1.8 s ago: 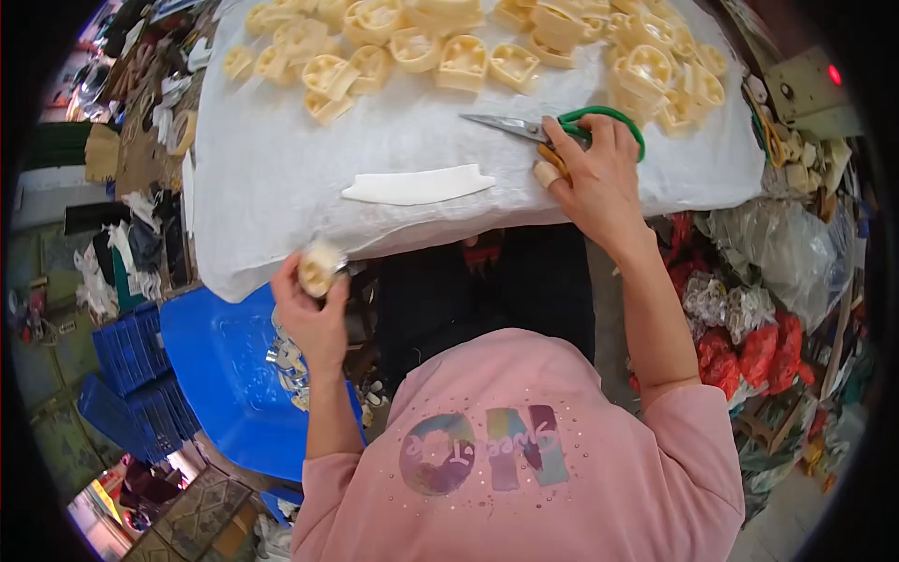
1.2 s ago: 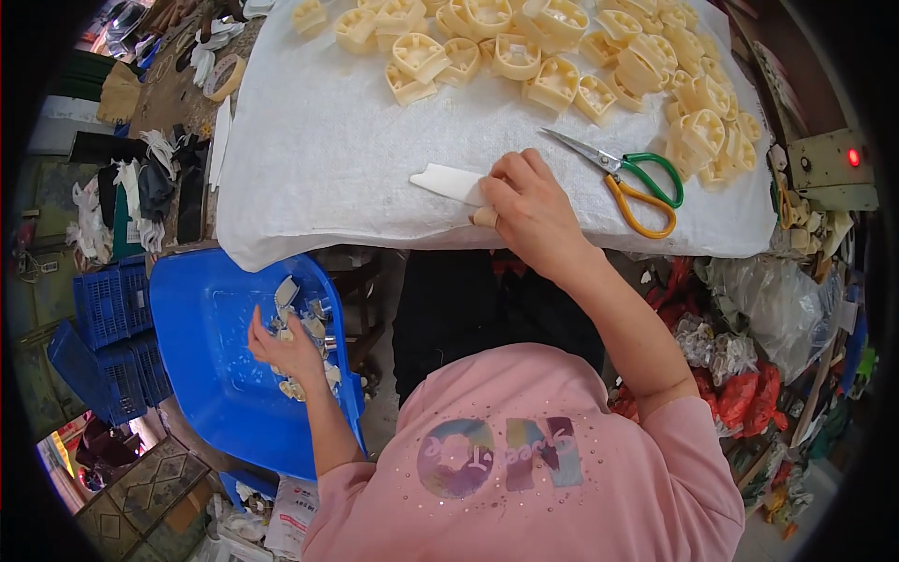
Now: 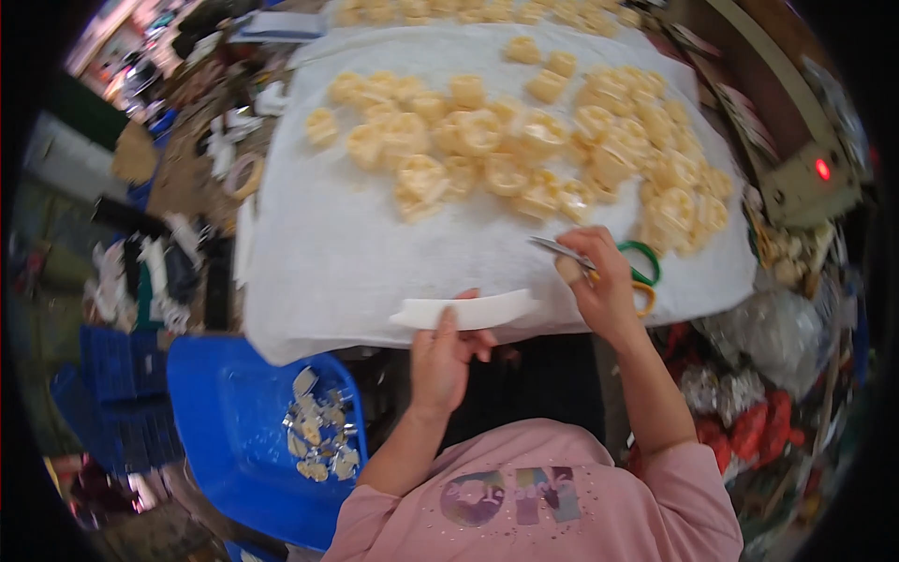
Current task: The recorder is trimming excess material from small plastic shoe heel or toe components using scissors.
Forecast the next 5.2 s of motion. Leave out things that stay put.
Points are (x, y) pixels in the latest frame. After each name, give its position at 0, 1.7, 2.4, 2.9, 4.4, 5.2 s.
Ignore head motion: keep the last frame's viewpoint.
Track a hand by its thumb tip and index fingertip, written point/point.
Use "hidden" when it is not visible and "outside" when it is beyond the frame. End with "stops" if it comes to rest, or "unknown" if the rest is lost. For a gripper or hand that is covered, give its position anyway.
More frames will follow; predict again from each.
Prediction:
white-backed silver strip: (464, 312) (465, 312) (464, 320) (480, 336) (507, 344) (506, 338)
cream plastic heel block: hidden (576, 201) (575, 309) (534, 356) (527, 350) (522, 341)
left hand: (445, 307)/(471, 293) (447, 305)/(472, 293) (443, 320)/(468, 300) (477, 334)/(507, 310) (493, 347)/(503, 334) (499, 355)/(496, 324)
right hand: (561, 265)/(563, 242) (581, 240)/(568, 203) (577, 327)/(594, 290) (547, 351)/(548, 343) (547, 379)/(528, 362) (534, 362)/(519, 356)

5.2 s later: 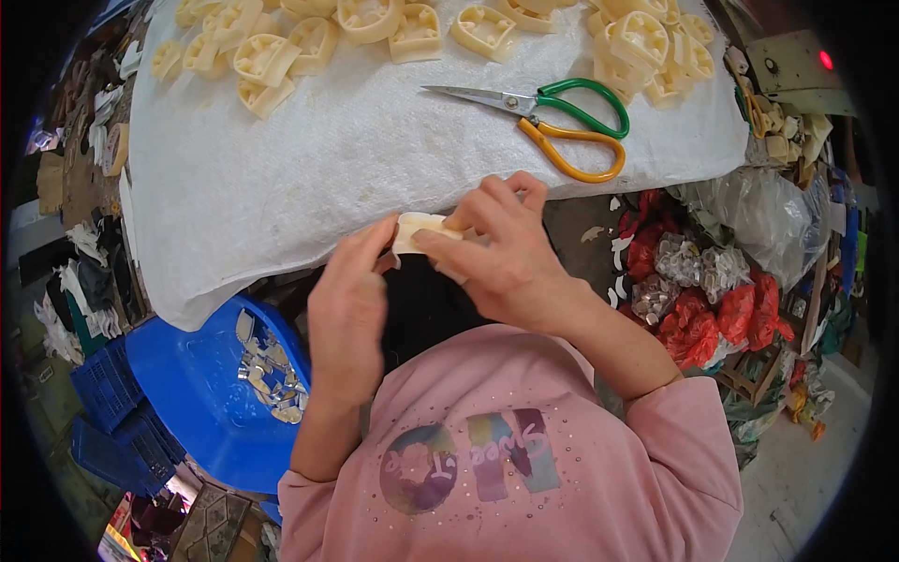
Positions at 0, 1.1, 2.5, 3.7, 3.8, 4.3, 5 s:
white-backed silver strip: (407, 233) (423, 242) (445, 265) (463, 243) (464, 242) (464, 241) (470, 229)
cream plastic heel block: (427, 235) (450, 246) (465, 274) (464, 267) (465, 264) (459, 255) (462, 241)
left hand: (388, 267)/(386, 217) (407, 277)/(400, 244) (449, 283)/(432, 256) (460, 300)/(462, 300) (464, 298)/(463, 302) (452, 274)/(443, 275) (454, 265)/(443, 260)
right hand: (457, 258)/(428, 256) (474, 258)/(466, 232) (485, 277)/(468, 261) (526, 267)/(494, 248) (515, 266)/(484, 244) (525, 225)/(481, 204) (496, 222)/(475, 157)

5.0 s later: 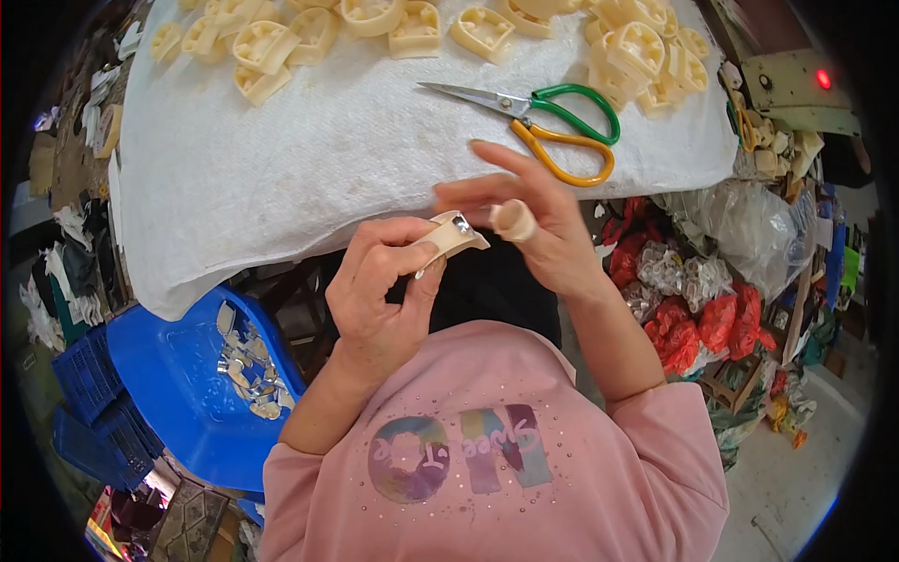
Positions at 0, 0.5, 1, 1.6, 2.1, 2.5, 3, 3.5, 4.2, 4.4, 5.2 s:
white-backed silver strip: (458, 225) (460, 221) (458, 250) (475, 240) (456, 219) (441, 225) (444, 229) (448, 232) (418, 213) (425, 219) (419, 203)
cream plastic heel block: (449, 236) (459, 239) (465, 263) (463, 248) (457, 260) (444, 265) (449, 271) (453, 270) (425, 253) (432, 256) (439, 240)
left hand: (441, 260)/(430, 254) (452, 254)/(441, 244) (462, 260)/(452, 246) (464, 262)/(448, 249) (417, 246)/(453, 181) (403, 234)/(441, 189) (416, 234)/(438, 178) (409, 228)/(414, 166) (370, 214)/(410, 195) (389, 217)/(411, 205) (428, 249)/(424, 183)
right hand: (485, 219)/(467, 155) (478, 229)/(468, 216) (475, 236)/(482, 228) (503, 211)/(479, 172) (466, 298)/(477, 193) (448, 306)/(468, 189) (461, 260)/(436, 219) (441, 244)/(421, 236) (470, 248)/(417, 202) (448, 265)/(423, 213) (469, 223)/(437, 187)

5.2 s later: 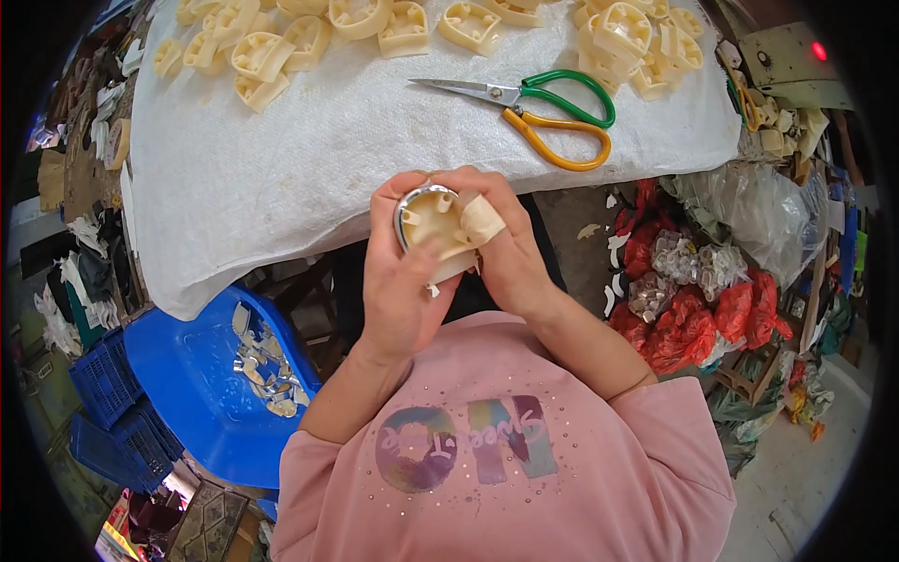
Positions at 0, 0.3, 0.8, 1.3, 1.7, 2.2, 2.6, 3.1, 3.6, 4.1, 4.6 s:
scissors with green and yellow handles: (513, 98) (513, 98) (513, 98) (513, 98) (513, 98) (513, 98) (513, 98) (513, 98) (513, 98) (518, 97) (549, 185)
white-backed silver strip: (414, 194) (391, 184) (462, 200) (456, 207) (461, 191) (469, 179) (461, 176) (443, 211) (379, 249) (374, 247) (354, 249)
cream plastic heel block: (435, 229) (416, 221) (445, 216) (455, 247) (457, 234) (454, 220) (448, 217) (437, 220) (398, 219) (388, 216) (371, 216)
left hand: (423, 237)/(420, 174) (314, 213)/(392, 152) (472, 250)/(405, 168) (449, 266)/(447, 195) (466, 249)/(434, 187) (460, 238)/(446, 173) (461, 238)/(447, 182) (449, 243)/(430, 171) (404, 265)/(379, 180) (391, 260)/(370, 172) (389, 251)/(345, 173)
right hand: (464, 211)/(432, 178) (500, 169)/(469, 146) (456, 213)/(452, 174) (460, 215)/(470, 207) (481, 192)/(458, 191) (485, 197)/(451, 175) (464, 211)/(457, 161) (470, 215)/(455, 175) (527, 177)/(524, 137) (575, 134)/(553, 92) (529, 236)/(552, 145)

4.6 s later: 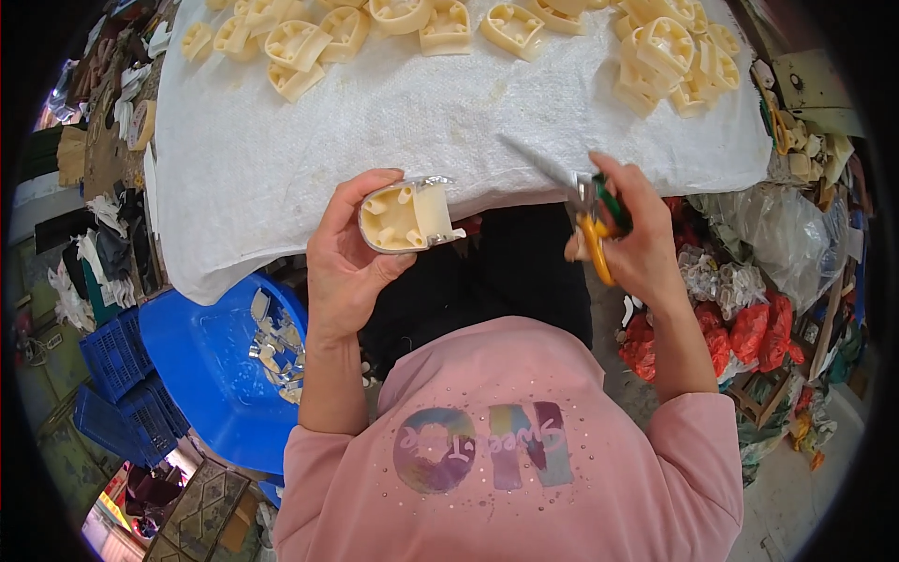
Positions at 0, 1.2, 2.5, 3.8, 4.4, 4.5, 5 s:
scissors with green and yellow handles: (584, 197) (569, 252) (538, 288) (620, 194) (575, 98) (576, 91) (656, 124)
white-backed silver strip: (386, 249) (396, 261) (388, 266) (418, 210) stops
cream plastic heel block: (406, 216) (419, 231) (411, 235) (442, 180) (443, 179) (437, 183) (444, 178)
left hand: (424, 253)/(381, 170) (438, 273)/(408, 192) (431, 272)/(391, 200) (441, 209)/(421, 146) (439, 213)/(435, 152) (436, 212)/(431, 152) (433, 210)/(428, 150)
right hand: (561, 246)/(590, 156) (605, 266)/(578, 217) (542, 332)/(534, 279) (618, 249)/(595, 167) (551, 120)/(549, 62) (555, 118)/(547, 64) (635, 145)/(625, 81)

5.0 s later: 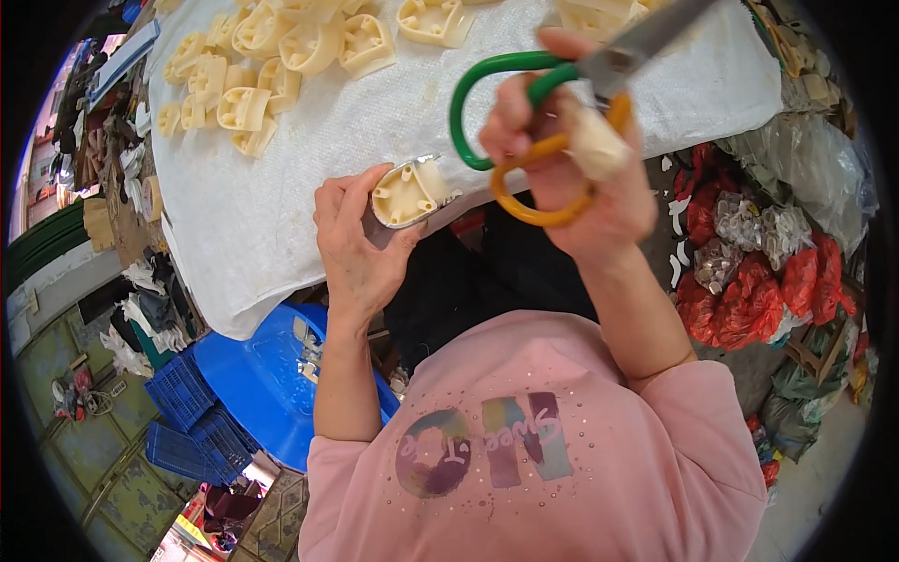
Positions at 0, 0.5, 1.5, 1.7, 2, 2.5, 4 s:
scissors with green and yellow handles: (597, 77) (611, 119) (594, 72) (500, 76) (494, 75) (469, 81) (507, 143)
white-backed silver strip: (392, 226) (390, 225) (344, 262) (305, 307) (314, 366) hidden hidden
cream plastic heel block: (410, 192) (409, 194) (332, 242) (292, 292) (307, 357) hidden hidden
left hand: (409, 225)/(384, 170) (409, 226)/(382, 170) (331, 292)/(325, 202) (306, 326)/(288, 267) (326, 359)/(293, 363) (297, 344)/(267, 340) (410, 168)/(401, 128)
right hand: (566, 115)/(538, 39) (569, 159)/(546, 72) (543, 103)/(540, 39) (498, 135)/(455, 58) (501, 113)/(464, 61) (477, 111)/(460, 68) unknown

